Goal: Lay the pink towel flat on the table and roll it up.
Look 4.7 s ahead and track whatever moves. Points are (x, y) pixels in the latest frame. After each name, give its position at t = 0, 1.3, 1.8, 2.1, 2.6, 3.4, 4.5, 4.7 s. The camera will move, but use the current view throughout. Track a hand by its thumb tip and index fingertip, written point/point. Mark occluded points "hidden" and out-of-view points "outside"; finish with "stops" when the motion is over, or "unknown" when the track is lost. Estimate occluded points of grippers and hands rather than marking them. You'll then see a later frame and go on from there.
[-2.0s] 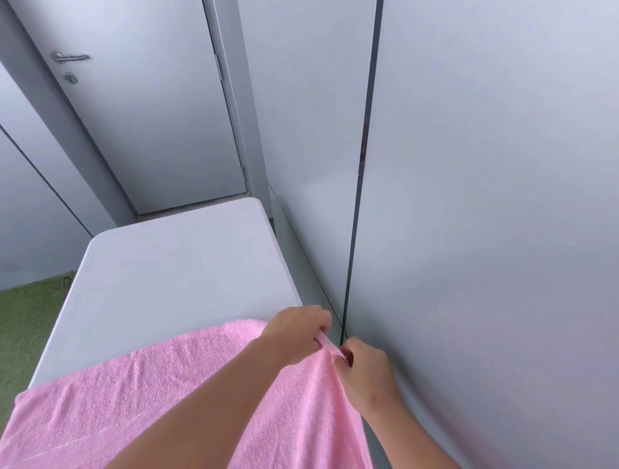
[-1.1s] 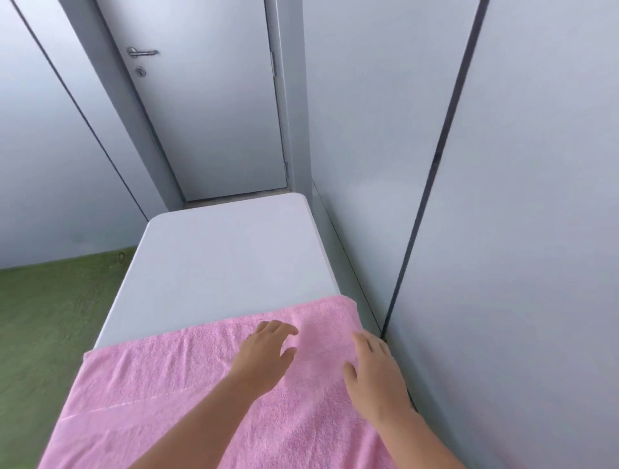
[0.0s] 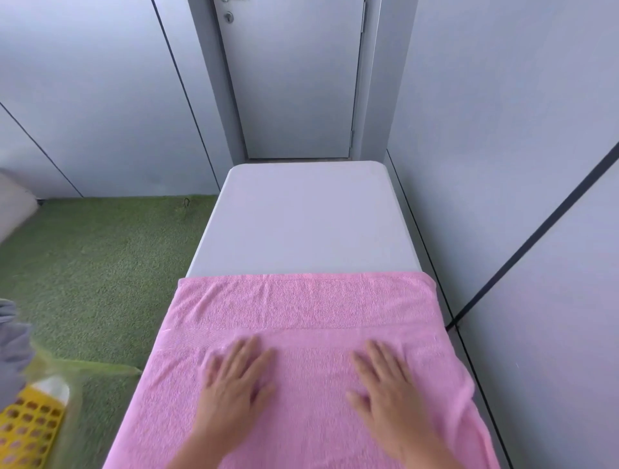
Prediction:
pink towel: (308, 372) outside outside outside outside outside outside outside
left hand: (269, 385)/(268, 354) outside outside outside outside outside outside outside
right hand: (354, 397)/(358, 361) outside outside outside outside outside outside outside

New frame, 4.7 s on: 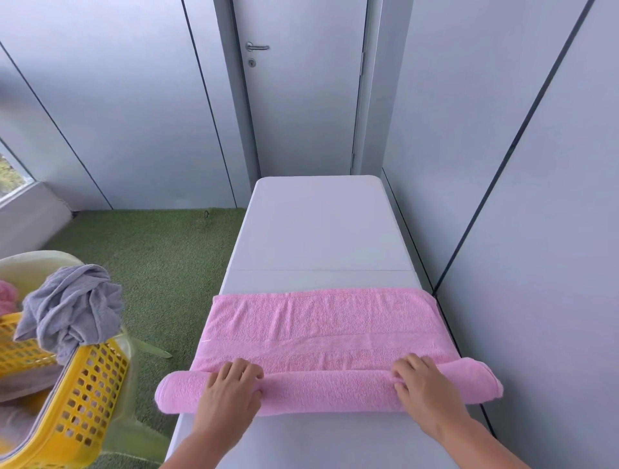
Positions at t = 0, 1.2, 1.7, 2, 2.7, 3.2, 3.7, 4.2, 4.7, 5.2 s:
pink towel: (327, 356) (327, 363) (324, 359) (328, 367) (328, 373) (329, 381) (330, 379) (333, 372) (332, 370) (321, 344)
left hand: (256, 398)/(257, 388) (255, 400)/(257, 392) (257, 415)/(260, 388) (254, 388)/(258, 380) (252, 389)/(258, 378) (255, 408)/(256, 392) (255, 423)/(260, 387) (257, 364)/(258, 355) (319, 398)/(324, 362) (242, 345)/(233, 334)
right hand: (397, 390)/(396, 383) (397, 385)/(405, 392) (409, 404)/(395, 384) (400, 372)/(394, 370) (403, 382)/(397, 377) (402, 392)/(411, 392) (404, 412)/(390, 376) (390, 376)/(392, 360) (336, 383)/(330, 356) (392, 344)/(411, 340)

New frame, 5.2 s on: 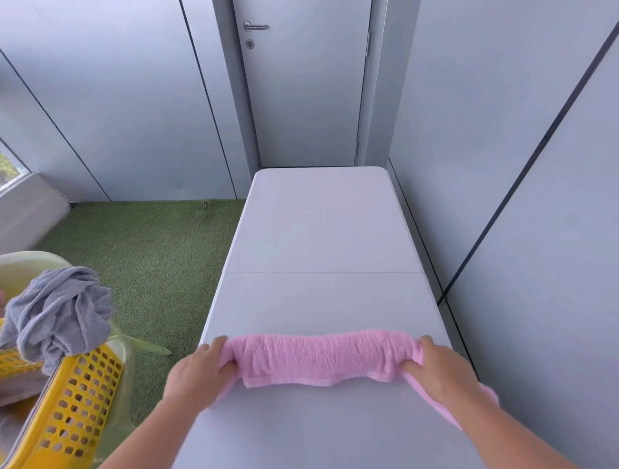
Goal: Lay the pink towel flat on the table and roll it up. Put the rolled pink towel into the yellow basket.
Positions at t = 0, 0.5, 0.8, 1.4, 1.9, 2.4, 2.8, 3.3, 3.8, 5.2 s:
pink towel: (324, 358) (340, 359) (340, 380) (335, 390) (162, 441) outside outside outside outside outside
left hand: (237, 360)/(228, 346) (330, 392)/(345, 381) (338, 392)/(336, 338) (293, 422)/(306, 350) (158, 455)/(149, 363) outside outside outside outside outside
right hand: (403, 359)/(423, 354) (325, 361)/(362, 345) (349, 394)/(338, 346) (378, 398)/(357, 342) (262, 381)/(231, 319) outside outside outside outside outside/(7, 408)

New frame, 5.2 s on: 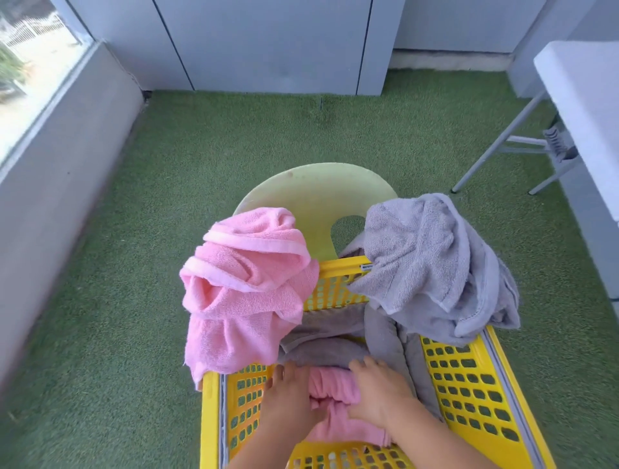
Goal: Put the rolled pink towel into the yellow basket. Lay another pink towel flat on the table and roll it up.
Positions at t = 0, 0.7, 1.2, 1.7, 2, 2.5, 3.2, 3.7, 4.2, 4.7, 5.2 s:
pink towel: (248, 288) (250, 289) (258, 289) (236, 264) (278, 167) outside outside outside outside outside outside
left hand: (326, 406)/(308, 366) (254, 303)/(256, 265) (211, 260)/(193, 280) (224, 243)/(218, 226) (395, 58)/(333, 16) unknown
right hand: (345, 412)/(353, 366) (287, 304)/(308, 262) (237, 273)/(256, 214) (241, 256)/(227, 213) (354, 167)/(346, 79) unknown

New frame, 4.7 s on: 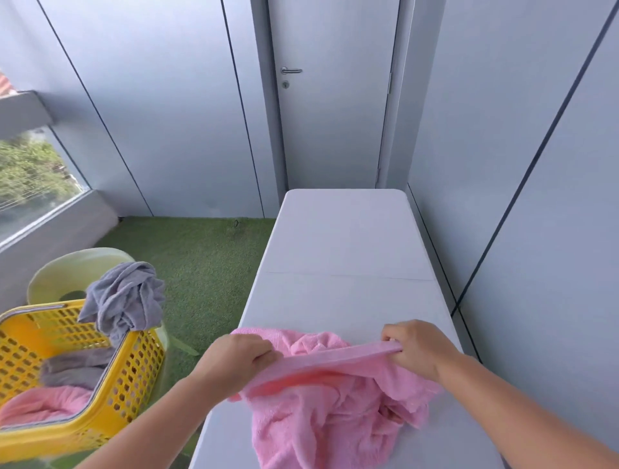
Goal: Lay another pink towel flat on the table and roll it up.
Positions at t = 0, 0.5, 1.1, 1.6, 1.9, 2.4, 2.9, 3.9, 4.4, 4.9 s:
pink towel: (327, 396) (338, 390) (337, 391) (352, 177) (359, 59) (352, 191) (356, 245) (349, 354) stops
left hand: (277, 350)/(256, 358) (255, 343)/(244, 347) (319, 364)/(319, 358) (307, 138)/(310, 133) (251, 45)/(266, 46) (234, 182)/(234, 190) (211, 274)/(225, 266) outside outside/(338, 444) (227, 468)/(224, 431)
right hand: (393, 352)/(390, 348) (429, 361)/(440, 365) (360, 378)/(346, 366) (413, 145)/(410, 146) (502, 45)/(487, 39) (489, 186)/(475, 176) (498, 291)/(487, 288) outside outside/(339, 445) outside/(457, 454)

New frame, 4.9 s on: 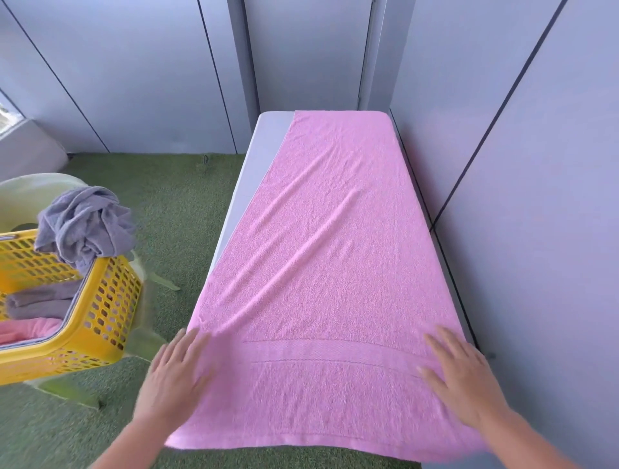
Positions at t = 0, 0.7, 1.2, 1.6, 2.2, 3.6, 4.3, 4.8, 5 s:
pink towel: (327, 276) (350, 264) stops
left hand: (215, 365)/(209, 338) (235, 323)/(218, 288) (143, 257)/(147, 228) (176, 241)/(196, 217) (320, 283)/(349, 264) (318, 139)/(334, 140) (309, 88)/(321, 92) (297, 89)/(309, 92) (295, 96)/(306, 99)
right hand: (421, 364)/(426, 340) (378, 326)/(392, 300) (226, 267)/(251, 250) (218, 271)/(258, 256) (331, 328)/(387, 337) (317, 157)/(349, 165) (310, 95)/(334, 109) (300, 101)/(319, 112) (290, 108)/(307, 122)

